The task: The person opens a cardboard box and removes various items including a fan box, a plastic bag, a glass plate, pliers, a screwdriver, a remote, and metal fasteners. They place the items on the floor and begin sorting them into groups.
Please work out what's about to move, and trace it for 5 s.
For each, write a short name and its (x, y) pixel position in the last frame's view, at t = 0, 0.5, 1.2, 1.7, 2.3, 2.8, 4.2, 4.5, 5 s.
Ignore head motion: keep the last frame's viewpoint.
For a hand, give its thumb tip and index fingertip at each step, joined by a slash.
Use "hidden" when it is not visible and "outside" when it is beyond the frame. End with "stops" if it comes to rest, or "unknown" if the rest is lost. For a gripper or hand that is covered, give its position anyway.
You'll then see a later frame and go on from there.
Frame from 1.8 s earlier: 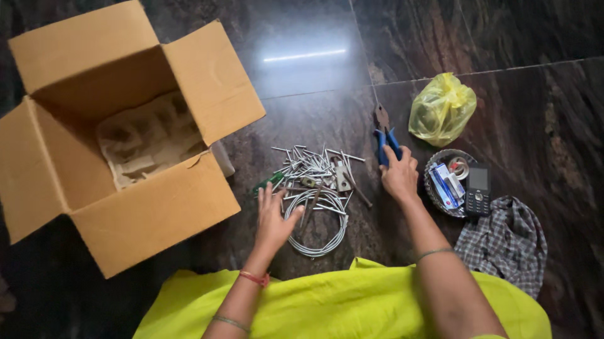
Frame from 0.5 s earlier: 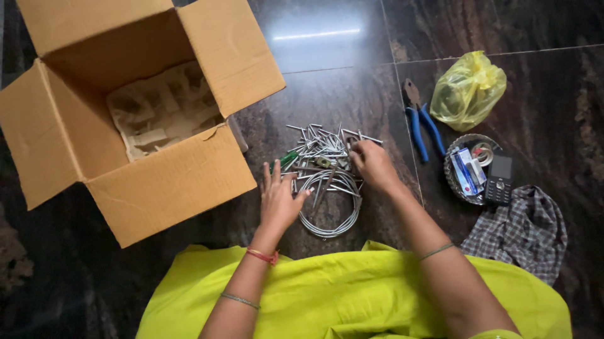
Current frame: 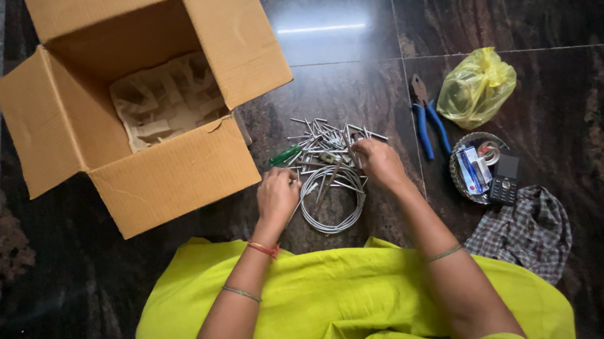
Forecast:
green-handled screwdriver: (295, 150) (295, 150) (297, 156) (328, 170) (358, 167) hidden (404, 129) stops
left hand: (298, 183)/(293, 179) (289, 178)/(280, 165) (286, 177)/(287, 173) (318, 187)/(320, 184) (325, 190)/(326, 175) (307, 197)/(298, 166) (329, 188)/(319, 169) (329, 188)/(317, 167) (327, 185)/(312, 165)
right hand: (357, 152)/(353, 146) (349, 167)/(338, 164) (340, 164)/(341, 156) (335, 156)/(333, 162) (352, 152)/(347, 140) (361, 162)/(347, 155) (403, 142)/(413, 130) (407, 136)/(413, 132) (407, 150)/(419, 141)

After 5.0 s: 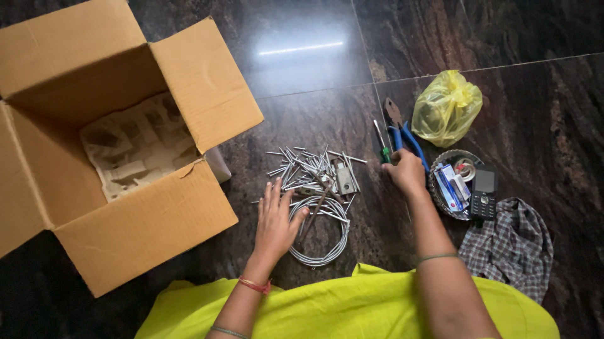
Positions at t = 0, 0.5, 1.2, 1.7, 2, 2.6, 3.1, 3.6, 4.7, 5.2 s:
coil of silver wire: (318, 231) (318, 231) (318, 231) (313, 230) (317, 221) (305, 199) (285, 180) (278, 183) (275, 182) (268, 181)
left hand: (306, 209)/(290, 189) (297, 213)/(287, 204) (285, 230)/(272, 229) (289, 224)/(286, 230) (288, 216)/(285, 207) (287, 203)/(291, 193) (272, 191)/(276, 177) (267, 192)/(271, 178) (272, 192)/(274, 180) (266, 192)/(267, 180)
right hand: (385, 167)/(395, 158) (367, 166)/(371, 162) (339, 212)/(349, 201) (334, 208)/(343, 206) (335, 197)/(344, 195) (337, 177)/(335, 171) (319, 217)/(309, 206) (319, 206)/(312, 198) (312, 190)/(310, 175) (310, 204)/(311, 198)

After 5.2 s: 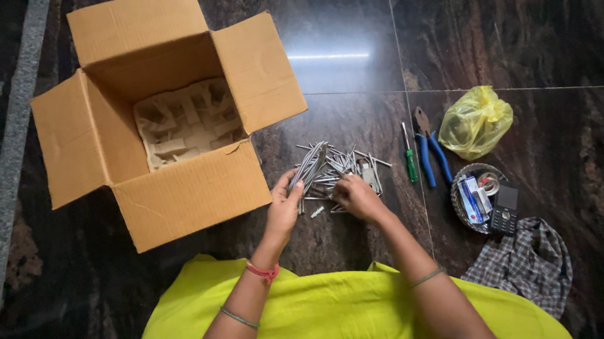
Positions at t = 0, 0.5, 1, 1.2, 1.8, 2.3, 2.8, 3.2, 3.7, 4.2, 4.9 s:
coil of silver wire: (311, 169) (310, 168) (330, 182) (334, 182) (352, 171) (303, 178) (208, 178) (158, 163) (178, 96) stops
left hand: (300, 182)/(302, 171) (299, 182)/(301, 171) (312, 192)/(317, 180) (310, 190)/(315, 178) (317, 192)/(324, 180) (235, 186)/(258, 187) (153, 182)/(164, 172) (87, 179)/(123, 166) (136, 126)/(130, 112) (160, 119)/(133, 120) (162, 117)/(146, 106)
right hand: (337, 200)/(339, 194) (351, 176)/(349, 172) (354, 168)/(350, 152) (356, 163)/(353, 163) (385, 149)/(379, 143) (348, 170)/(336, 164) (245, 169)/(241, 148) (194, 133)/(180, 101) (221, 75)/(218, 66) (206, 80)/(203, 66) (225, 89)/(221, 78)

